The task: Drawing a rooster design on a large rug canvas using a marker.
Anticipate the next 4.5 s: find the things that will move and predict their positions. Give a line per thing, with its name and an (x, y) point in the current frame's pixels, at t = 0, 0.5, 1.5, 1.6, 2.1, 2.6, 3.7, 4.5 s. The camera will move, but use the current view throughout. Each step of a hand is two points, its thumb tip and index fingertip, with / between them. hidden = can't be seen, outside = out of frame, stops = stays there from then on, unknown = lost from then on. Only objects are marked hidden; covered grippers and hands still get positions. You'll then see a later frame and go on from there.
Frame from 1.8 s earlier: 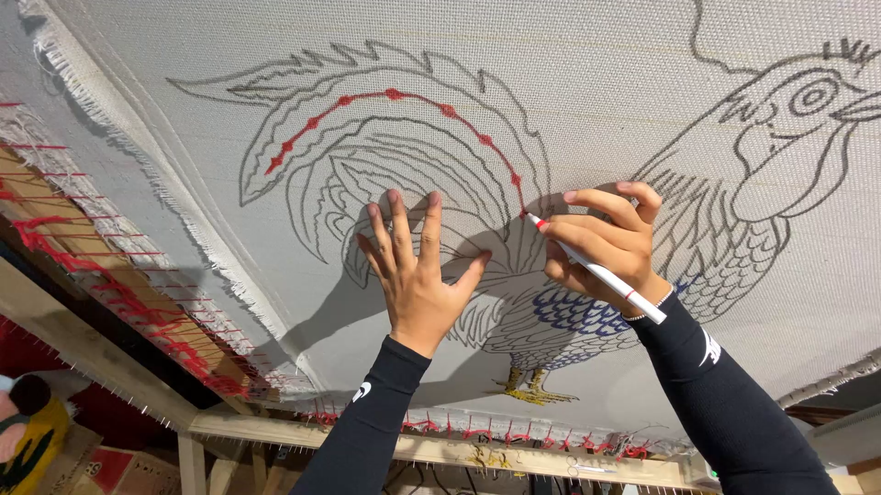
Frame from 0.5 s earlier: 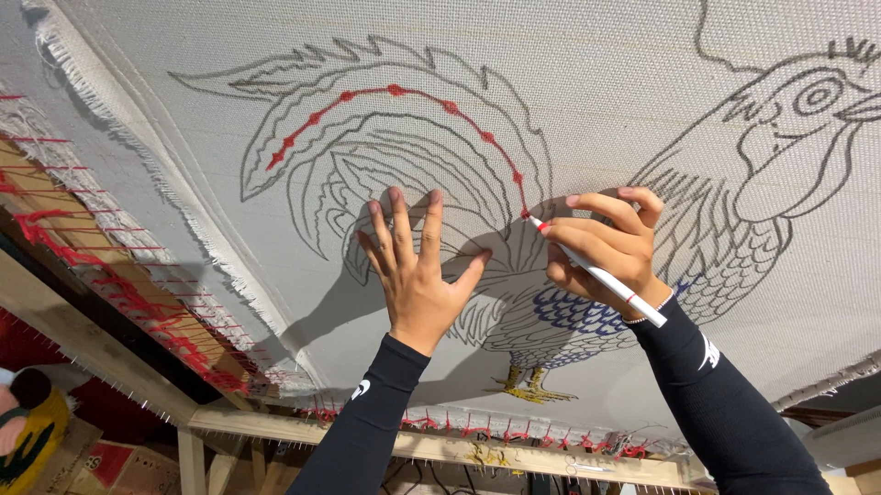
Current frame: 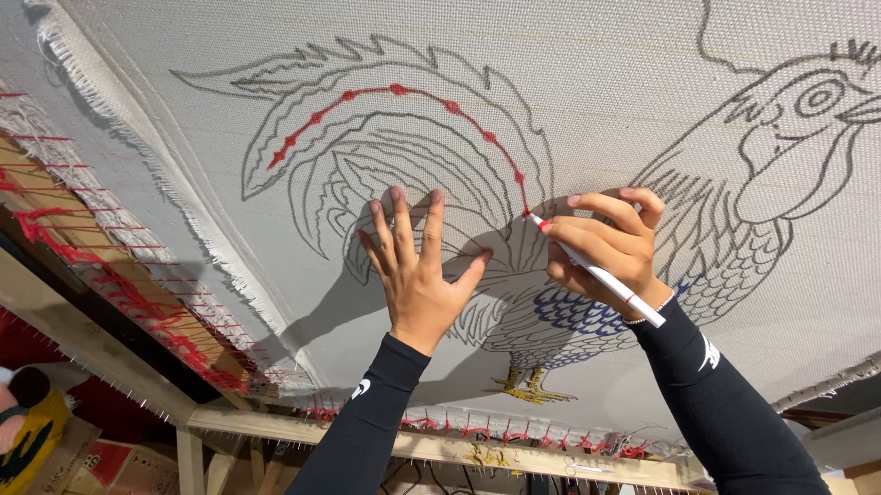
white marker with red band: (596, 269) (594, 273) (586, 286) (584, 283) (575, 277) (578, 278) stops
right hand: (539, 254)/(550, 227) (538, 259)/(547, 233) (542, 255)/(543, 245) (540, 253)/(544, 241) (524, 264)/(538, 236) (533, 252)/(539, 238) (526, 270)/(540, 247) (529, 262)/(542, 244)

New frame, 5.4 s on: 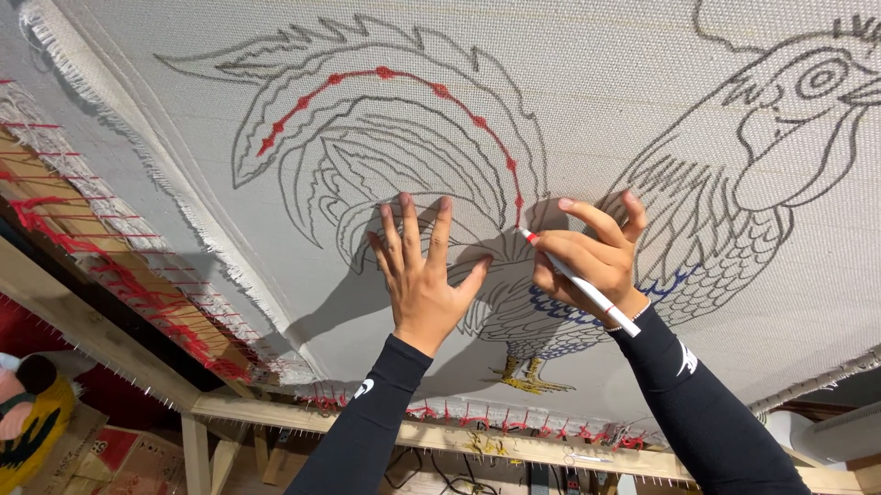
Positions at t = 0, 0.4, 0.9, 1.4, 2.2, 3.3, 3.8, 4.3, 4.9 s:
right hand: (537, 250)/(540, 244) (537, 249)/(538, 246) (535, 252)/(538, 248) (530, 253)/(537, 248) (535, 253)/(538, 247) (539, 249)/(542, 245) (536, 255)/(540, 248) (531, 258)/(539, 249) (521, 263)/(535, 256)

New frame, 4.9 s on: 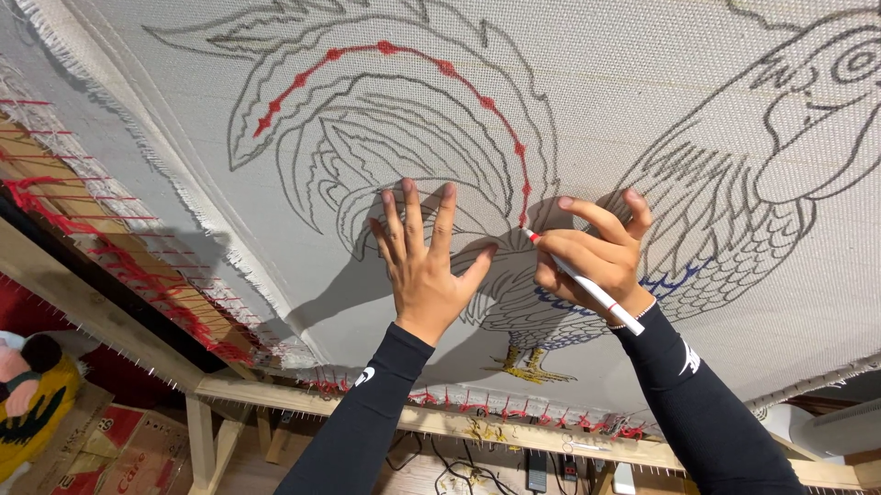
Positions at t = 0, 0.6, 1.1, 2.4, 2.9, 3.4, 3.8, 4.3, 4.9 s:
right hand: (531, 253)/(545, 245) (529, 265)/(545, 249) (529, 262)/(545, 249) (535, 261)/(537, 260) (530, 264)/(537, 261) (525, 270)/(539, 252) (527, 265)/(536, 246) (538, 256)/(538, 243) (536, 251)/(538, 238)

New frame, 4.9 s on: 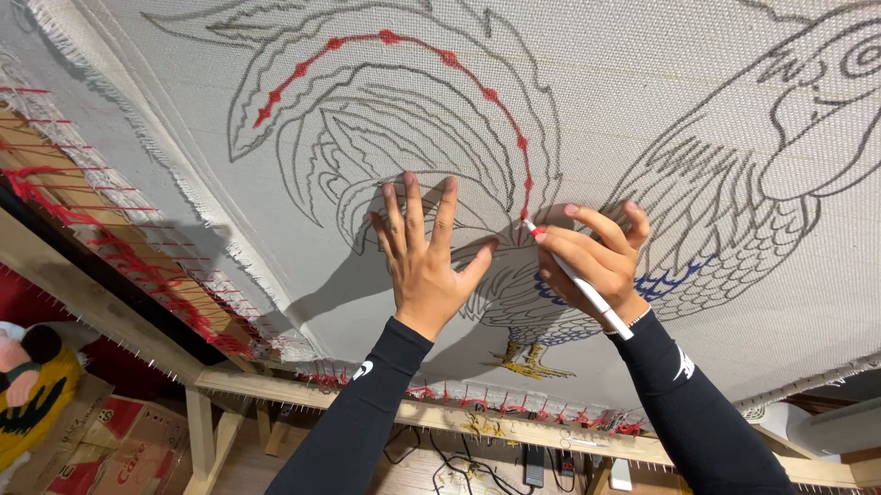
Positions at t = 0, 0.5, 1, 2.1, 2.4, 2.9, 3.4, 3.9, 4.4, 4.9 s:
white marker with red band: (577, 278) (579, 272) (603, 283) (482, 349) (428, 358) (390, 358) (348, 354) (360, 346) (487, 281) (560, 232)
left hand: (490, 246)/(452, 183) (490, 246)/(452, 183) (484, 256)/(451, 195) (284, 406)/(284, 427) (219, 440)/(253, 461) (147, 470)/(187, 472) (133, 424)/(122, 380) (167, 419)/(166, 368) (286, 287)/(288, 263) (330, 189)/(326, 239)
right hand: (540, 250)/(543, 236) (545, 235)/(546, 229) (568, 249)/(577, 236) (463, 327)/(460, 299) (410, 336)/(401, 313) (371, 337)/(359, 317) (331, 330)/(316, 321) (345, 322)/(330, 314) (478, 255)/(467, 246) (580, 203)/(543, 223)

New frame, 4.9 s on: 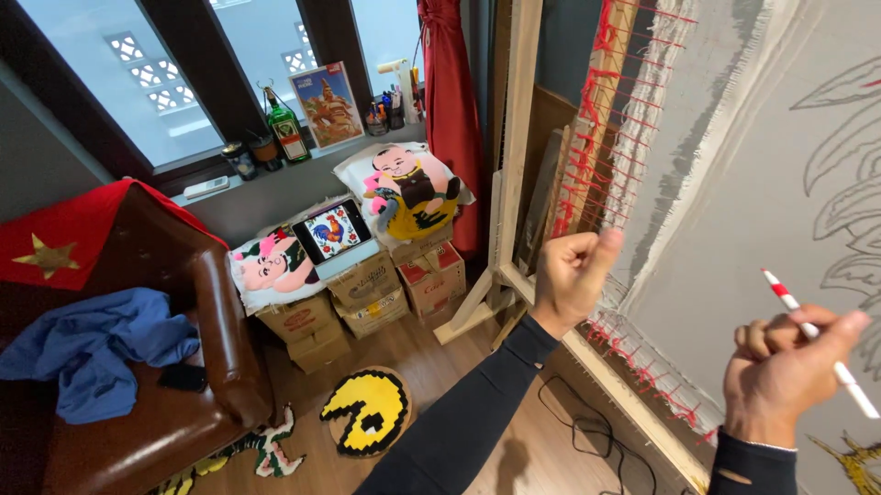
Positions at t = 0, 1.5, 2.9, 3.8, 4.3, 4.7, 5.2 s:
white marker with red band: (820, 344) outside outside outside outside outside outside
left hand: (615, 238)/(577, 275) (845, 296)/(859, 302) (863, 297)/(872, 304) (733, 221)/(726, 164) (740, 184)/(717, 117) (771, 163)/(756, 93) (752, 144)/(751, 74)
right hand: (861, 323)/(797, 327) outside outside outside outside outside outside

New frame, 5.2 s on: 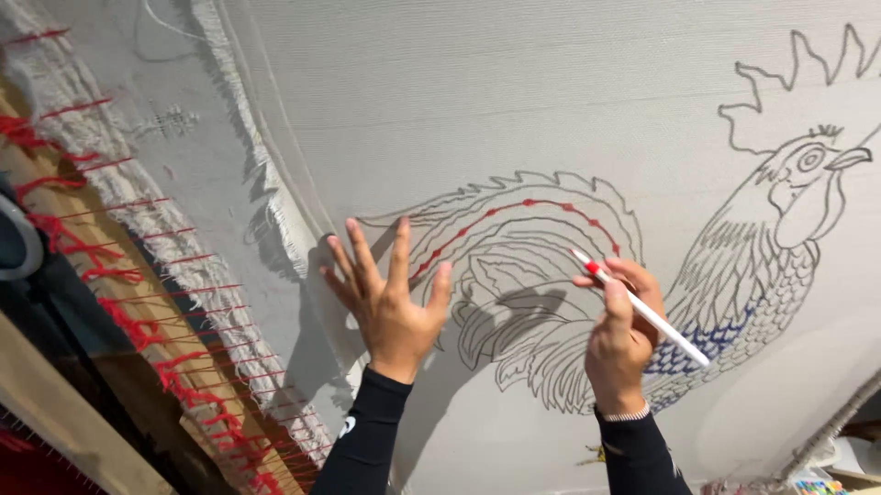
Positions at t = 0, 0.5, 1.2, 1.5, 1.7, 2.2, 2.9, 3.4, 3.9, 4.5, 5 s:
white marker with red band: (640, 307) (595, 296) (605, 319) (599, 311) (591, 301) (507, 277) (463, 270) (460, 272) (464, 270) (460, 270) (468, 269)
left hand: (446, 268)/(406, 220) (437, 274)/(404, 223) (453, 280)/(397, 224) (459, 284)/(393, 222) (459, 289)/(393, 221) (454, 296)/(384, 229) (423, 278)/(382, 225) (448, 281)/(383, 227) (443, 276)/(383, 225) (422, 284)/(388, 226) (442, 274)/(382, 223)
right hand: (617, 283)/(615, 261) (562, 266)/(566, 256) (580, 294)/(596, 279) (573, 286)/(592, 269) (573, 271)/(583, 250) (472, 249)/(471, 235) (427, 242)/(429, 237) (421, 244)/(427, 238) (427, 242)/(430, 237) (424, 242)/(426, 236) (434, 242)/(435, 237)

